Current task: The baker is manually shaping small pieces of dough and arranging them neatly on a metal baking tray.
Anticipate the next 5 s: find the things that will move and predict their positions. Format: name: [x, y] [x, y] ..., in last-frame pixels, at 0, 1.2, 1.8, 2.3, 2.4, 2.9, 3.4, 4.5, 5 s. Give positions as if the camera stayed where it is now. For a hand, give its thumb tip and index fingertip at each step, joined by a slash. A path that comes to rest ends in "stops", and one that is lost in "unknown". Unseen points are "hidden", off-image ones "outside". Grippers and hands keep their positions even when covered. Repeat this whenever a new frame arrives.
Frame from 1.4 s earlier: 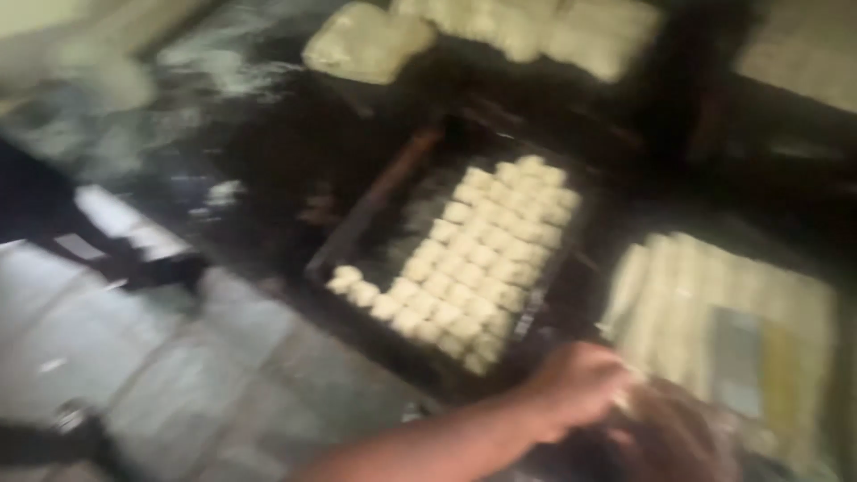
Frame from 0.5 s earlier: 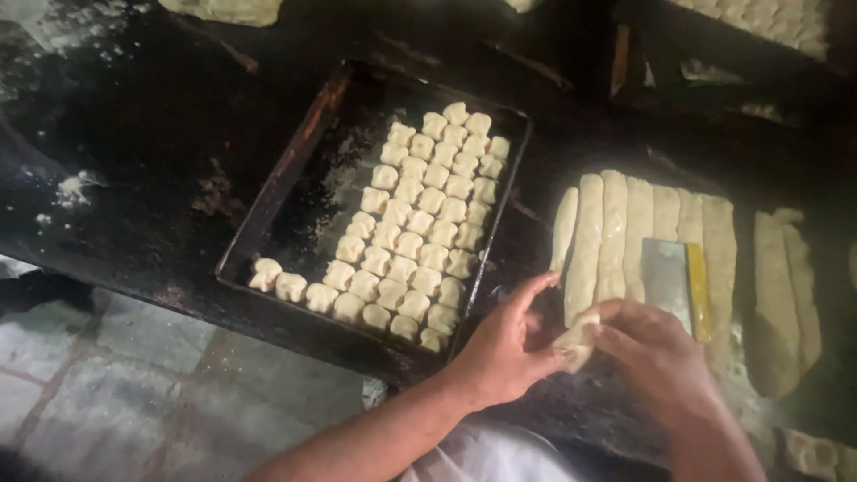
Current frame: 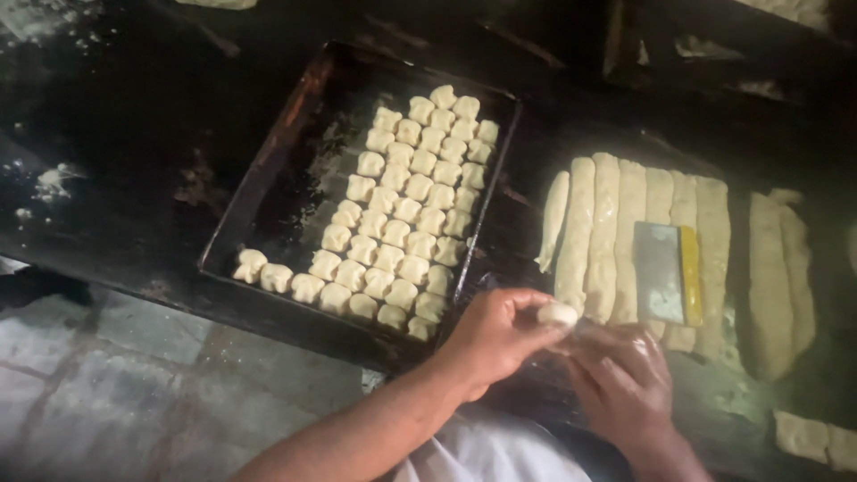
small dough piece: [557, 316] [465, 215] [420, 123] [405, 118] stops
small dough piece: [801, 436] [801, 436] [801, 436] [801, 436] [801, 436] outside [618, 387] [537, 367] [554, 369]
left hand: [563, 328]/[564, 311] [319, 278]/[320, 255] [294, 278]/[295, 261] [362, 286]/[362, 274] [394, 299]/[395, 286] [586, 387]/[589, 373] [588, 375]/[602, 372] [521, 388]/[509, 384] [546, 391]/[537, 351]
right hand: [566, 364]/[570, 344] [473, 225]/[489, 195] [423, 113]/[427, 109] [510, 234]/[516, 226] [578, 316]/[578, 301] outside [596, 419]/[617, 377] [650, 418]/[644, 408] [567, 358]/[566, 344]

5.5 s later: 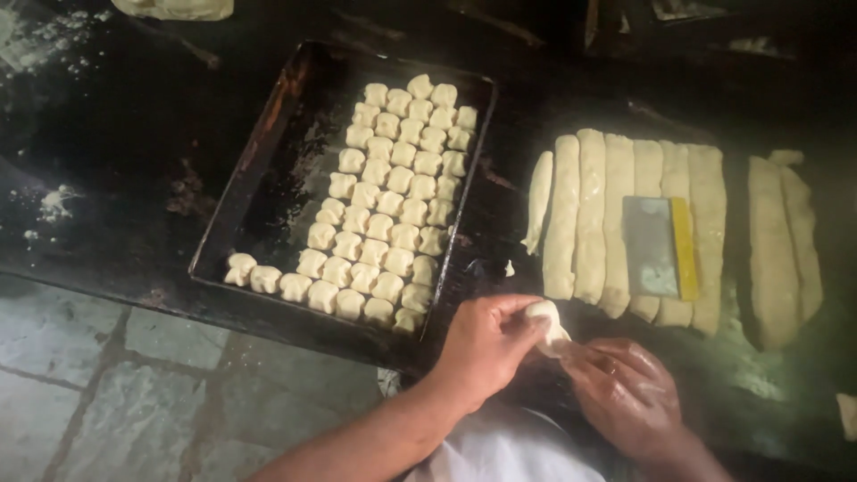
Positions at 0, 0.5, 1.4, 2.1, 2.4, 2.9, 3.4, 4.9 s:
small dough piece: [548, 325] [530, 339] [293, 276] [291, 268] [290, 265] stops
small dough piece: [848, 415] hidden hidden hidden outside [646, 410] [546, 356] [532, 350]
left hand: [547, 328]/[553, 315] [495, 319]/[490, 264] [242, 264]/[236, 244] [277, 277]/[294, 274] [371, 261]/[377, 228] [615, 391]/[618, 365] [537, 336]/[556, 338] [516, 331]/[508, 280]
right hand: [571, 365]/[570, 356] [560, 343]/[557, 326] [325, 284]/[316, 249] [658, 363]/[656, 351] outside [677, 417]/[664, 365] [548, 386]/[561, 352] [540, 347]/[539, 331]

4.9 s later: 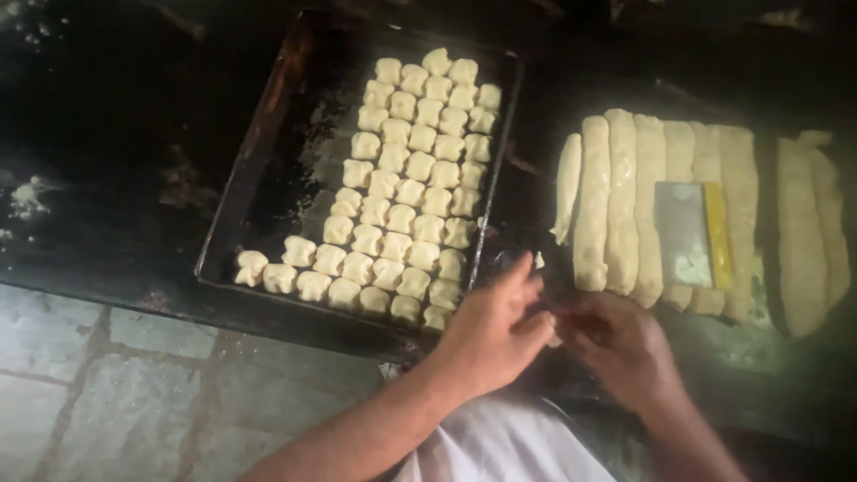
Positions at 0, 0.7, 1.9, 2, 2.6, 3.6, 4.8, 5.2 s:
small dough piece: [553, 333] [513, 267] [265, 234] stops
small dough piece: hidden hidden hidden hidden outside [438, 237] [614, 285] [631, 308]
left hand: [547, 319]/[535, 265] [209, 258]/[197, 228] [231, 243]/[256, 223] [236, 249]/[262, 211] [506, 289]/[516, 259] [446, 253]/[445, 216] [609, 285]/[606, 274] [621, 324]/[603, 299]
right hand: [562, 331]/[560, 313] [493, 274]/[503, 250] [635, 350]/[631, 335] [657, 365]/[652, 345] outside [564, 234]/[557, 232] [617, 320]/[624, 304] [636, 306]/[631, 292]

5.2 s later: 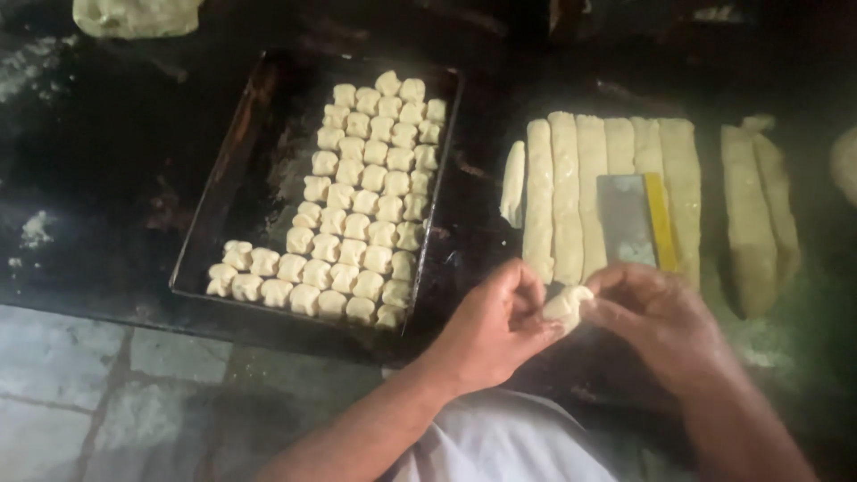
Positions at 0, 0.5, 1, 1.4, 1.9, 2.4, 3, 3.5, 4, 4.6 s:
small dough piece: [566, 308] [485, 287] [450, 257] [507, 269] [515, 313] [508, 320] [280, 240] [305, 239] stops
long dough strip: [684, 204] [684, 204] [684, 204] [684, 204] [684, 204] [684, 204] hidden hidden [692, 206] [750, 390]
left hand: [559, 325]/[543, 302] [491, 302]/[495, 288] [451, 267]/[457, 254] [503, 281]/[518, 272] [509, 313]/[495, 275] [317, 273]/[318, 241] [216, 250]/[204, 228] [256, 256]/[272, 243] [324, 238]/[297, 191] [699, 317]/[740, 291]
right hand: [585, 308]/[581, 294] [534, 297]/[525, 292] [521, 268]/[511, 263] [520, 317]/[516, 287] [533, 318]/[532, 295] [495, 322]/[512, 303] [295, 245]/[273, 224] [514, 266]/[514, 243] [707, 138]/[712, 111] [836, 384]/[843, 337]

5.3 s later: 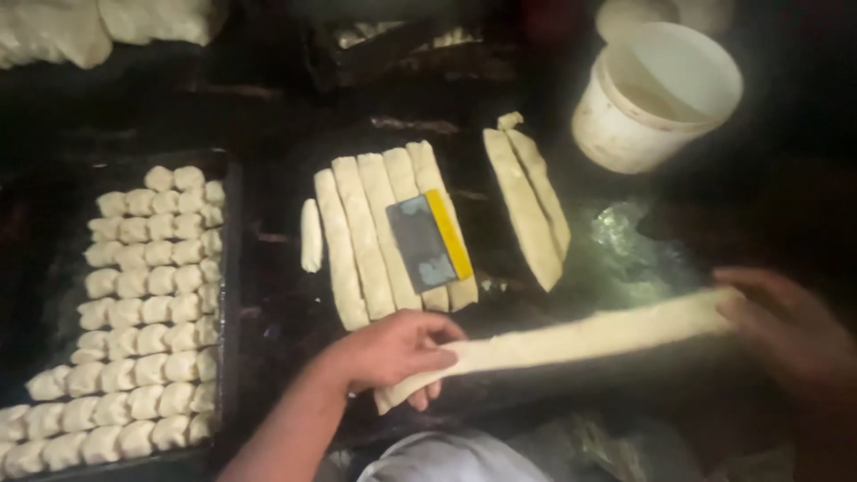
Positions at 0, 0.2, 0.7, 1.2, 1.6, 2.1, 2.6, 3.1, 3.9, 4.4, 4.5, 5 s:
long dough strip: [562, 343] [565, 324] [565, 335] [573, 335] [553, 349] [542, 356] stops
metal dough scraper with yellow handle: [428, 241] [428, 241] [428, 241] [428, 241] [428, 241] [428, 241] [428, 241] [449, 223] [581, 324] [648, 293] [705, 288] [738, 237]
left hand: [455, 358]/[460, 356] [488, 349]/[492, 325] [484, 376]/[494, 338] [453, 383]/[459, 361] [423, 388]/[403, 364] [334, 408]/[324, 379] [306, 424]/[301, 396] [362, 464]/[362, 429] [375, 430]/[377, 395] [372, 408]/[372, 382] [374, 404]/[374, 379] [376, 400]/[369, 378]
right hand: [714, 308]/[705, 293] [729, 293]/[732, 274] [632, 344]/[635, 309] [567, 369]/[572, 334] [507, 395]/[519, 352] [443, 427]/[454, 375] [393, 458]/[399, 396] [445, 243]/[485, 195] [593, 372]/[591, 351] [680, 325]/[688, 312] [702, 309]/[714, 295] [737, 252]/[761, 245]

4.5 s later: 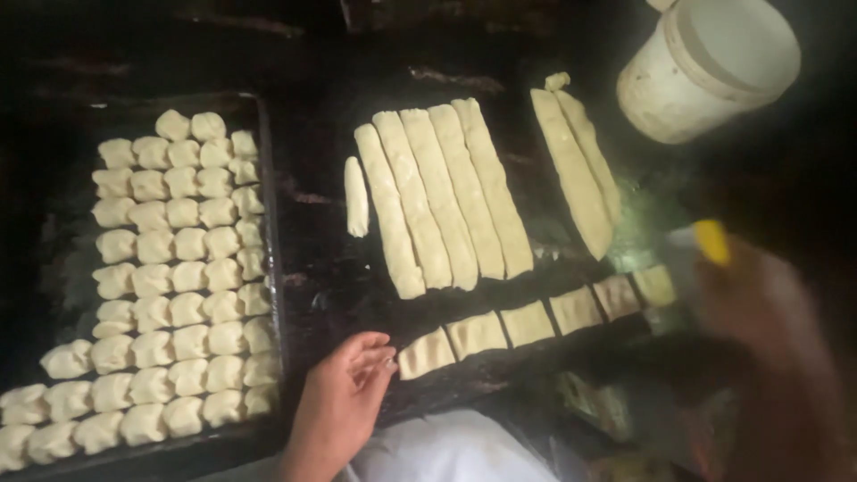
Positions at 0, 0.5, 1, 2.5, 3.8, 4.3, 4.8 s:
metal dough scraper with yellow handle: [698, 246] [730, 199] [399, 212] stops
short tapered dough strip: [355, 197] [355, 197] [355, 197] [333, 333] [284, 340] stops
small dough piece: [424, 353] [424, 353] [406, 362] [340, 289] [380, 364] [374, 358] [320, 355]
left hand: [391, 363]/[386, 339] [393, 360]/[382, 338] [391, 365]/[391, 344] [324, 296]/[324, 283] [350, 394]/[360, 387] [367, 408]/[370, 386] [297, 372]/[307, 354]
right hand: [693, 266]/[703, 254] [727, 214]/[749, 207] [437, 299]/[425, 260] [363, 376]/[352, 364] [385, 356]/[377, 347] [372, 367]/[374, 347] [350, 385]/[348, 386]

